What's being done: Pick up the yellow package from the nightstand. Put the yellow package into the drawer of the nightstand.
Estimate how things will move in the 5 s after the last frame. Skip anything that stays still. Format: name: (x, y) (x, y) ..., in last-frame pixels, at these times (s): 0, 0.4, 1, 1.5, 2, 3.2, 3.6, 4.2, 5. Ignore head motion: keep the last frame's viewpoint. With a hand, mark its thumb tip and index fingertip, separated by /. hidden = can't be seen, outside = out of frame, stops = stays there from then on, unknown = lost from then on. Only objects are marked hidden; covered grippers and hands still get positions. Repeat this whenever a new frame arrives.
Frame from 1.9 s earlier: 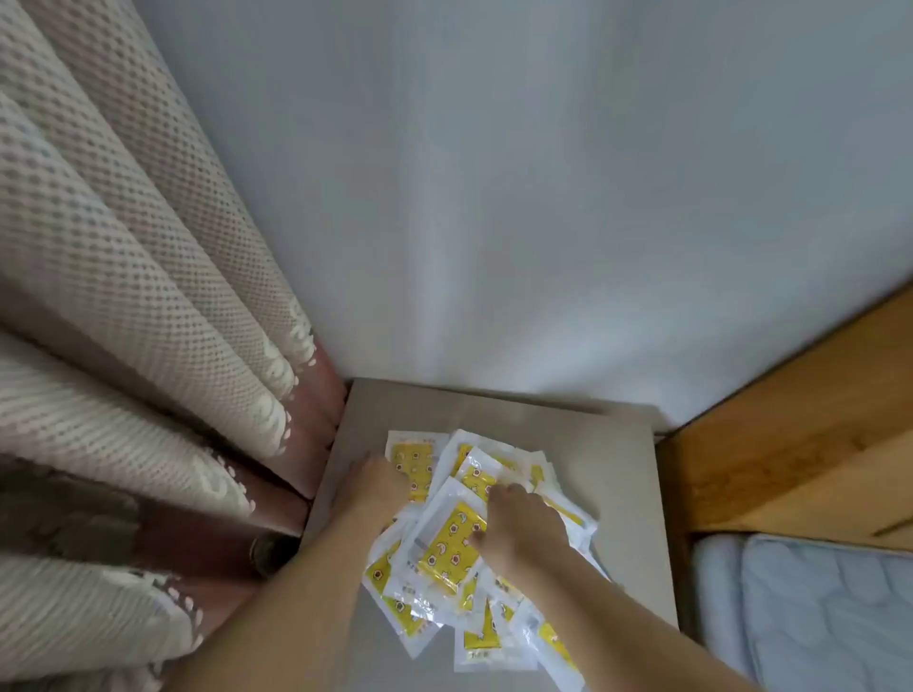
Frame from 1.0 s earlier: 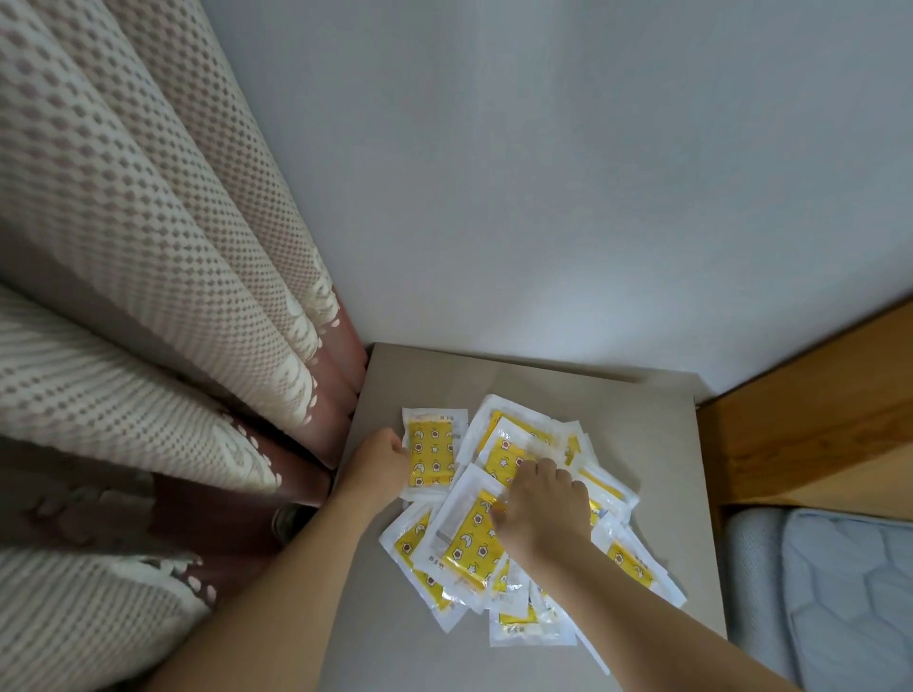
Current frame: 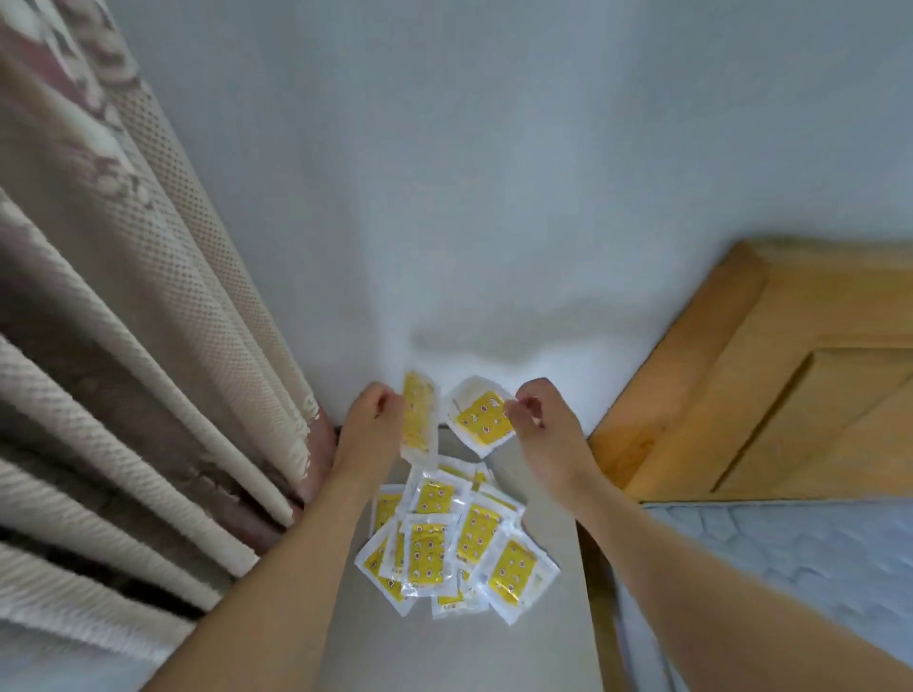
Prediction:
yellow patterned packet with white border: (418, 417) (778, 319) hidden hidden hidden hidden hidden hidden hidden
yellow patterned packet with white border: (482, 417) outside hidden hidden hidden hidden hidden hidden hidden
left hand: (393, 400)/(399, 413) (734, 293)/(758, 286) unknown
right hand: (509, 403)/(515, 409) outside unknown

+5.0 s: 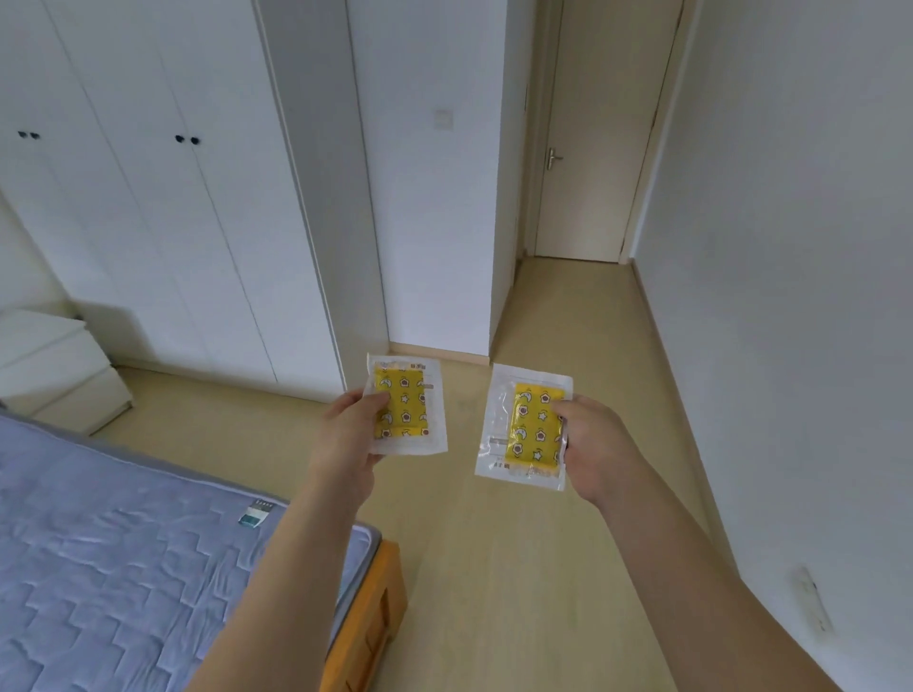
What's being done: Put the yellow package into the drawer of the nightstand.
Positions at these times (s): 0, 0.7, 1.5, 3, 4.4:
yellow patterned packet with white border: (404, 404) (374, 244) (205, 228) outside (6, 345)
yellow patterned packet with white border: (529, 427) (439, 245) (245, 220) (28, 259) (44, 329)
left hand: (386, 397)/(387, 388) (367, 238)/(365, 237) (198, 225)/(196, 226) outside (48, 361)/(36, 357)
right hand: (551, 410)/(537, 400) (447, 235)/(439, 228) (250, 209)/(241, 206) (28, 249)/(20, 249) (71, 340)/(56, 342)

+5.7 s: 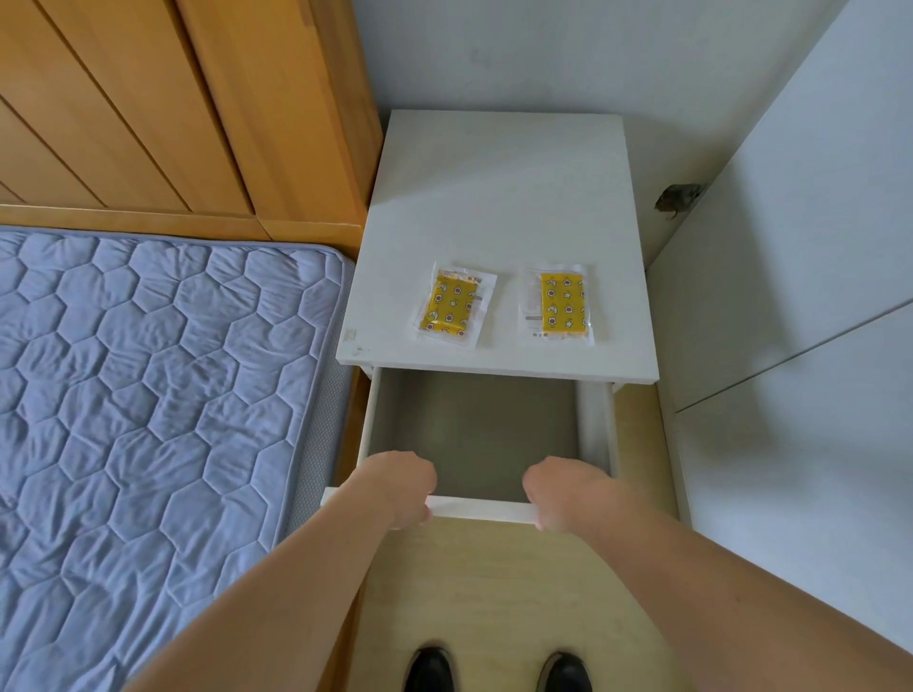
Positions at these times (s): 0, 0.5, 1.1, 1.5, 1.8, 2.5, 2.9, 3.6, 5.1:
yellow patterned packet with white border: (452, 305) (452, 305) (452, 305) (461, 292) (462, 316) (456, 501) (468, 523) (485, 538) outside
yellow patterned packet with white border: (559, 304) (559, 304) (559, 304) (558, 303) (543, 304) (545, 504) (540, 538) (548, 544) hidden
white nightstand drawer: (482, 508) (479, 624) stops
left hand: (432, 507)/(427, 485) (420, 635)/(420, 593) (446, 340)/(441, 325) (468, 304)/(419, 293) (448, 319)/(438, 303) (440, 497)/(439, 472) (454, 522)/(459, 516) (464, 527)/(471, 520) unknown
right hand: (552, 506)/(556, 510) (533, 628)/(547, 608) (565, 341)/(566, 356) (555, 304)/(603, 298) (547, 301)/(562, 287) (559, 504)/(544, 436) (551, 538)/(546, 501) (554, 539)/(544, 502) (475, 549)/(453, 281)

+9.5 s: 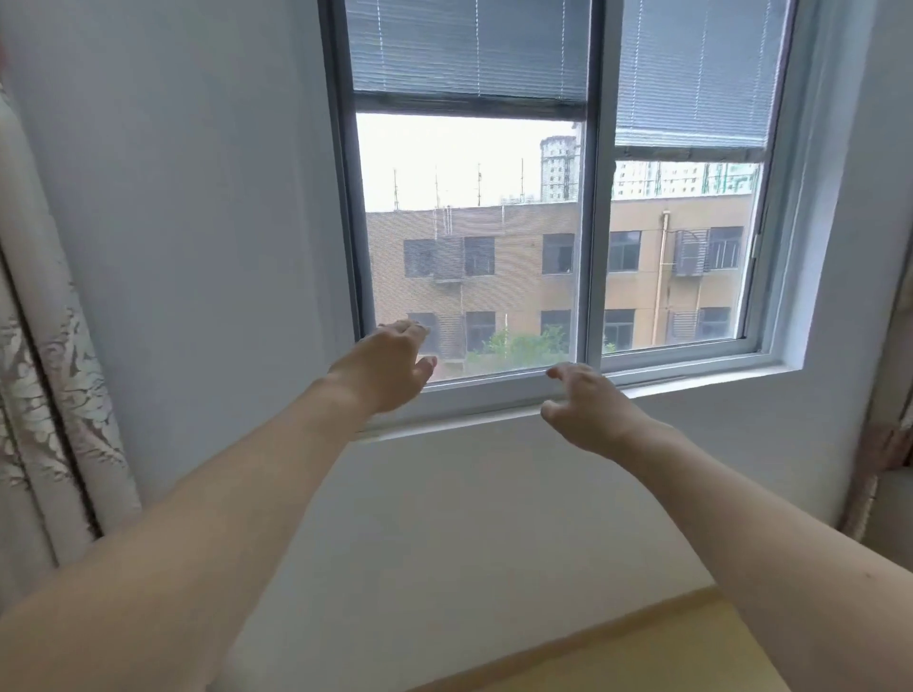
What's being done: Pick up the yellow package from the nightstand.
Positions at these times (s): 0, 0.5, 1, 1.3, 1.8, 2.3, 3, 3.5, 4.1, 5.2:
left hand: (432, 354)/(425, 323) (524, 330)/(519, 312) (623, 322)/(627, 313) (704, 321)/(711, 313) (818, 333)/(815, 332) (907, 334)/(895, 337) outside outside outside outside
right hand: (546, 402)/(548, 370) (578, 360)/(582, 344) (662, 346)/(673, 336) (751, 349)/(764, 343) (872, 354)/(890, 350) outside outside outside outside outside

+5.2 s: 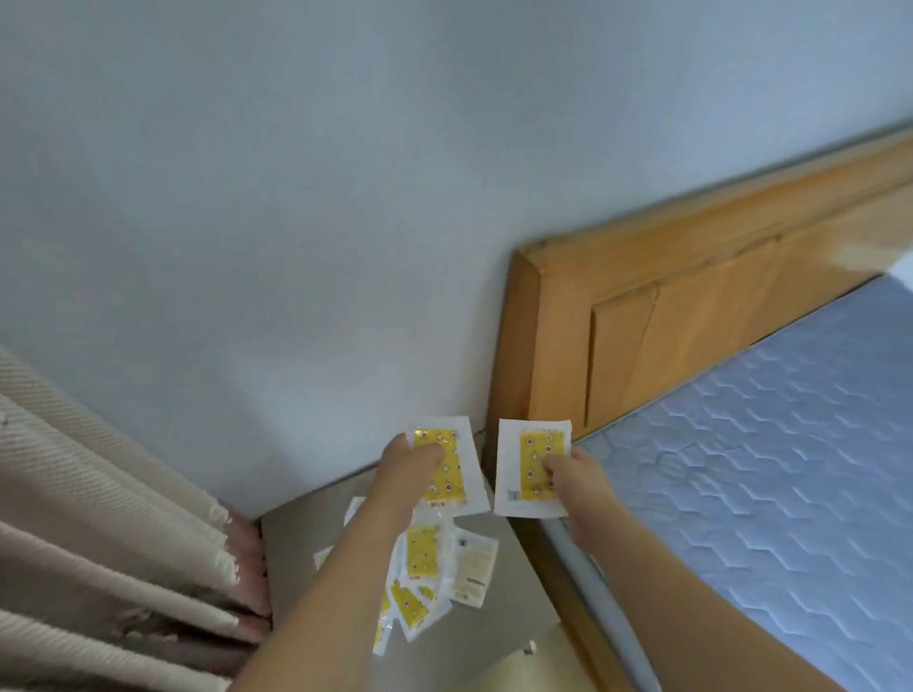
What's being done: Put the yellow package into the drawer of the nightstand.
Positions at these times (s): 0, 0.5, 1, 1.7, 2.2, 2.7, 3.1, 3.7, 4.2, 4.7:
yellow patterned packet with white border: (442, 465) outside hidden hidden hidden hidden hidden hidden hidden hidden
yellow patterned packet with white border: (535, 467) outside hidden hidden hidden hidden hidden hidden hidden hidden
left hand: (434, 456)/(435, 450) outside unknown
right hand: (547, 460)/(541, 452) outside unknown

